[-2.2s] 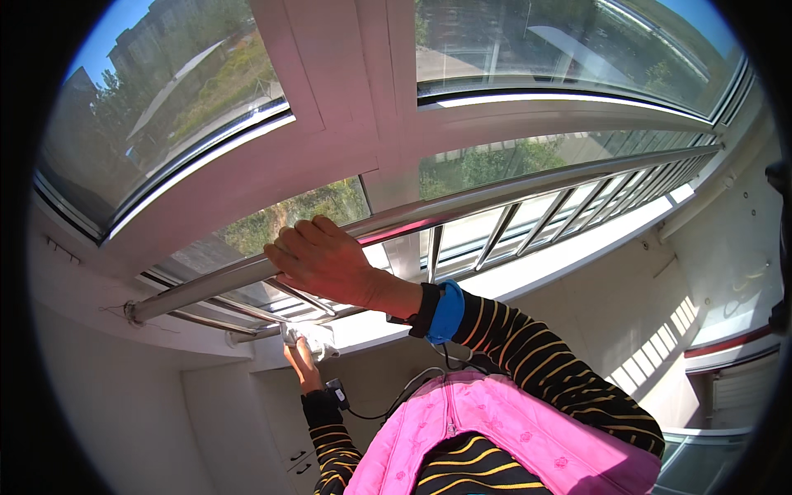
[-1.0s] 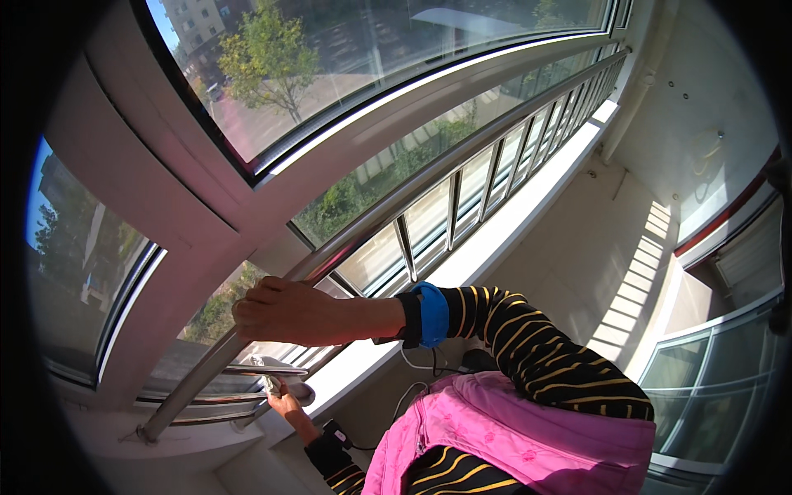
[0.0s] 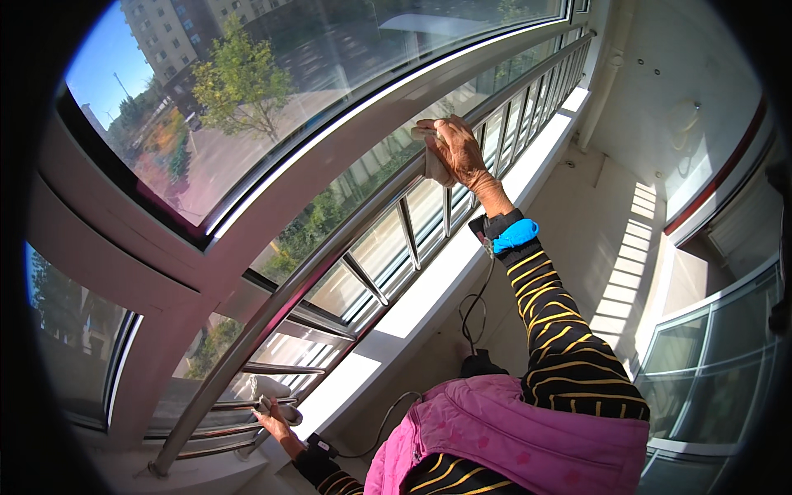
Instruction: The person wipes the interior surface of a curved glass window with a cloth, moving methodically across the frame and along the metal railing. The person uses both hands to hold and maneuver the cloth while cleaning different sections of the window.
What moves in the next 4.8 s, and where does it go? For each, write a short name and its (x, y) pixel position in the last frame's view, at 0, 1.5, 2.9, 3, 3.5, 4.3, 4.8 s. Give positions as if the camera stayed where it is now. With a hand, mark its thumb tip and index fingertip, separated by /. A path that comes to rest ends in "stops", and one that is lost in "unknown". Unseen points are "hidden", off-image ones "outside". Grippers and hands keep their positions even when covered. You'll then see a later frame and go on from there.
white cloth: (272, 397) (272, 406) (303, 375) (302, 378) (338, 382) (337, 354) (337, 338)
beige cloth: (432, 153) (446, 132) (441, 135) (441, 135) (441, 136) (444, 137) (451, 137)
left hand: (270, 398)/(251, 393) (265, 401)/(252, 404) (299, 377)/(295, 371) (302, 377)/(295, 373) (334, 335)/(329, 331) (346, 320)/(342, 317) (339, 343)/(335, 341)
right hand: (425, 138)/(424, 126) (437, 117)/(438, 114) (438, 118)/(443, 115) (439, 118)/(443, 114) (440, 120)/(442, 117) (444, 119)/(444, 116) (451, 118)/(453, 114)

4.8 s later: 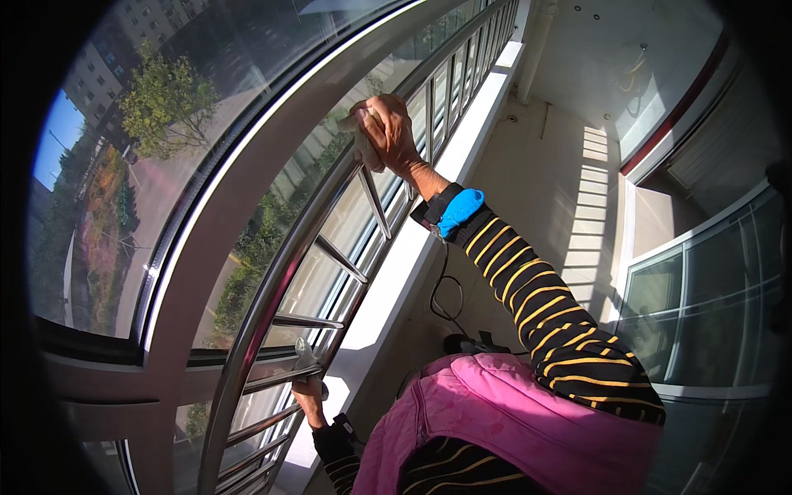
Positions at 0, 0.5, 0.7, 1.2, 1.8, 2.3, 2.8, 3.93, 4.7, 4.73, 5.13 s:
white cloth: (307, 364) (319, 396) (340, 375) (317, 358) (299, 325) (313, 318) (310, 314) (312, 310) (311, 346) (315, 349) (394, 330)
beige cloth: (365, 139) (366, 135) (368, 138) (367, 141) (363, 147) (364, 149) (364, 147) (413, 218) (380, 265) (379, 266) (361, 290)
left hand: (310, 369)/(306, 367) (311, 389)/(308, 387) (322, 377)/(318, 372) (308, 360)/(303, 356) (299, 337)/(279, 332) (305, 317)/(294, 319) (305, 315)/(297, 323) (309, 308)/(290, 312) (314, 336)/(304, 337) (317, 343)/(308, 343) (391, 353)/(380, 330)
right hand: (361, 116)/(363, 111) (359, 121)/(360, 114) (361, 117)/(363, 109) (361, 117)/(361, 111) (363, 121)/(357, 118) (361, 132)/(359, 125) (364, 135)/(361, 126) (411, 197)/(402, 196) (370, 245)/(366, 253) (368, 246)/(364, 254) (351, 278)/(346, 285)

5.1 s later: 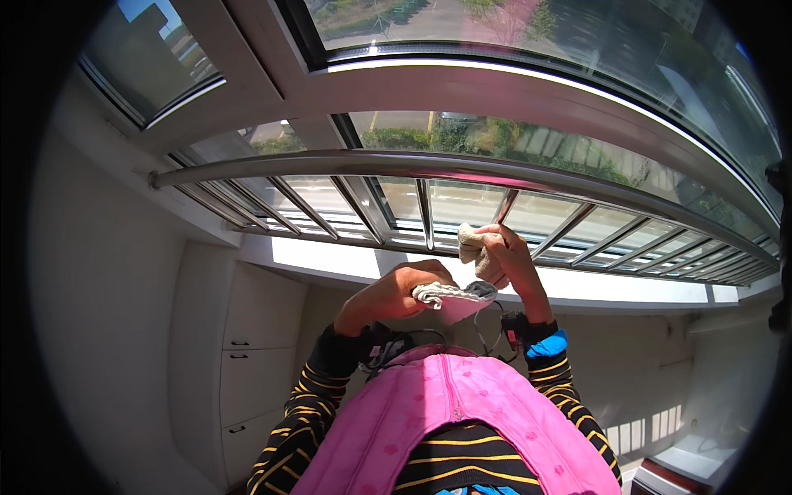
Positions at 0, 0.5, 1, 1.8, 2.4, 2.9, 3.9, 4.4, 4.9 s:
white cloth: (457, 299) (460, 307) (440, 293) (431, 255) (441, 262) (671, 237) (563, 172) stops
beige cloth: (479, 254) hidden hidden (423, 226) (436, 220) (400, 235) (402, 126) (429, 123) (418, 137)
left hand: (433, 305)/(452, 287) (446, 303)/(460, 287) (434, 281)/(435, 266) (414, 262)/(413, 242) (421, 253)/(425, 235) (368, 237)/(373, 226) (387, 128)/(394, 129) (407, 89)/(409, 83) (409, 120)/(430, 94)
right hand: (486, 240)/(478, 237) (454, 273)/(444, 267) (450, 265)/(447, 245) (448, 262)/(460, 237) (443, 280)/(440, 263) (696, 272)/(690, 257) (546, 183)/(559, 150) stops

